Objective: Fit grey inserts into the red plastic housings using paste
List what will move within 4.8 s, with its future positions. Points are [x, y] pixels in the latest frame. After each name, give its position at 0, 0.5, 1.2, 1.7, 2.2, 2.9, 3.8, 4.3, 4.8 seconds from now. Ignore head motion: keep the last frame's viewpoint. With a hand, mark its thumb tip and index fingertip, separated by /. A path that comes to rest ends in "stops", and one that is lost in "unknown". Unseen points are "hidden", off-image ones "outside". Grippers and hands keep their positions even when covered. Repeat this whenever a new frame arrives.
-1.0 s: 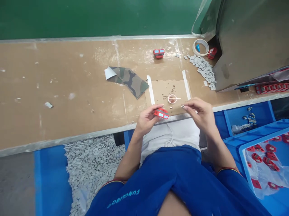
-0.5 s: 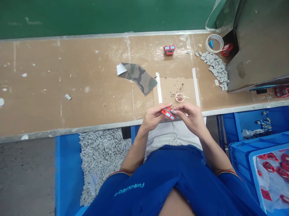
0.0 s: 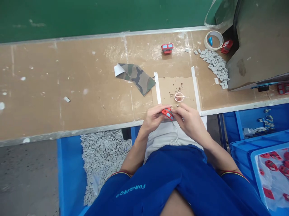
red plastic housing: [168, 113] [172, 116] [167, 111] [168, 110] [166, 109] [165, 109] [167, 110] [192, 120] hidden
small grey insert: [172, 111] [176, 115] hidden hidden hidden hidden hidden hidden hidden
left hand: [169, 115]/[173, 107] [172, 119]/[175, 109] [171, 118]/[170, 107] [171, 118]/[170, 104] [170, 117]/[169, 106] [167, 115]/[167, 104] [170, 117]/[169, 107] [175, 108]/[178, 97] unknown
right hand: [174, 112]/[173, 118] [175, 116]/[173, 117] [170, 114]/[170, 117] [173, 115]/[171, 117] [171, 114]/[172, 118] [170, 115]/[166, 112] [171, 114]/[174, 118] [198, 125]/[200, 130] [276, 95]/[272, 94]

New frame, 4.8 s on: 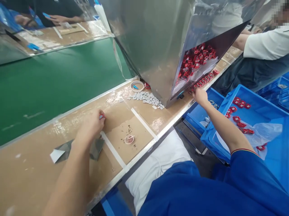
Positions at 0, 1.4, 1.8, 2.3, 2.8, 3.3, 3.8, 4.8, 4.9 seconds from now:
red plastic housing: hidden [128, 156] [130, 156] [130, 156] [129, 157] [130, 158] [130, 158] [128, 163] [128, 163]
thin paste applicator stick: [131, 137] [131, 136] [127, 152] [128, 153] [130, 139] stops
right hand: [194, 93]/[193, 93] [131, 133]/[139, 132] [127, 152]/[133, 150] [128, 153]/[132, 153] [128, 139]/[129, 136] [161, 109]/[159, 108] [152, 114]/[152, 114] [126, 161]/[126, 162] [127, 161]/[127, 162]

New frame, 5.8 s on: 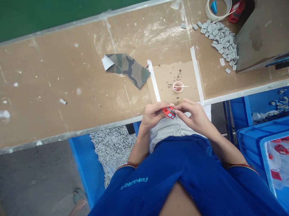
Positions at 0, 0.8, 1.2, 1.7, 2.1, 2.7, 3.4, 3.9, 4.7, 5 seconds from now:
red plastic housing: [169, 112] [165, 104] [167, 104] [168, 104] [165, 106] [165, 104] [177, 116] [224, 164] outside outside
left hand: [171, 114]/[172, 105] [170, 112]/[170, 100] [171, 113]/[171, 100] [172, 114]/[171, 101] [164, 110]/[166, 96] [166, 110]/[166, 96] [174, 122]/[175, 116] [211, 166]/[219, 167] [276, 150]/outside outside
right hand: [175, 111]/[174, 114] [170, 107]/[169, 109] [174, 109]/[171, 111] [173, 109]/[176, 113] [170, 110]/[168, 110] [169, 108]/[171, 110] [177, 119]/[174, 108] [213, 164]/[224, 170] outside outside

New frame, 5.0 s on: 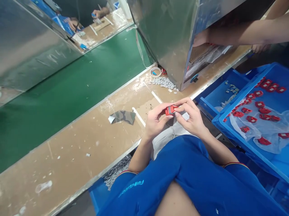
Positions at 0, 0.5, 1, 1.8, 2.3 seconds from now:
red plastic housing: [171, 110] [175, 107] [182, 106] [235, 59] hidden
left hand: [173, 116]/[174, 105] [178, 113]/[179, 103] [184, 112]/[182, 102] [185, 105]/[185, 107] [182, 104]/[181, 107]
right hand: [175, 113]/[176, 115] [179, 110]/[181, 113] [187, 109]/[187, 111] [233, 59]/[233, 58] unknown

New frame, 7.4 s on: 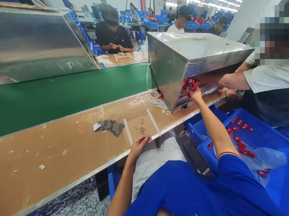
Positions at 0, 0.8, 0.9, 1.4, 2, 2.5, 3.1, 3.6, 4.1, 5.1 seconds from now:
thin paste applicator stick: [143, 127] [143, 127] [143, 127] [143, 127] [143, 127] [143, 127] [142, 125] [143, 126] [141, 134] [142, 127]
bunch of red plastic housings: [191, 85] [132, 106] [128, 109] stops
red plastic housing: hidden hidden hidden hidden [131, 150] [137, 141] stops
left hand: [149, 138]/[151, 139] [118, 158]/[124, 156] [113, 162]/[120, 160] [123, 165]/[129, 163] [130, 155]/[131, 142] [140, 143]/[140, 137] stops
right hand: [185, 88]/[189, 86] [130, 112]/[131, 105] [128, 114]/[128, 108] [122, 116]/[117, 112] [132, 156]/[120, 144] [138, 141]/[138, 139] [142, 124]/[142, 125] [144, 123]/[148, 125] [143, 133]/[144, 132] [148, 122]/[148, 118]

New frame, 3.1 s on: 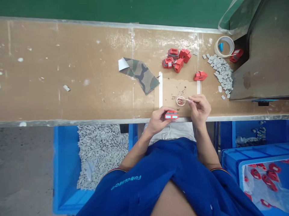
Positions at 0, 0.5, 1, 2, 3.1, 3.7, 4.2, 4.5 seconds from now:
thin paste applicator stick: [186, 100] [186, 102] [181, 113] [185, 102] stops
right hand: [188, 99]/[187, 99] [194, 101]/[194, 104] [185, 114]/[186, 113] [197, 101]/[197, 92] [210, 97]/[210, 97] [178, 119]/[177, 119] [178, 117]/[177, 121] [177, 120]/[175, 124]

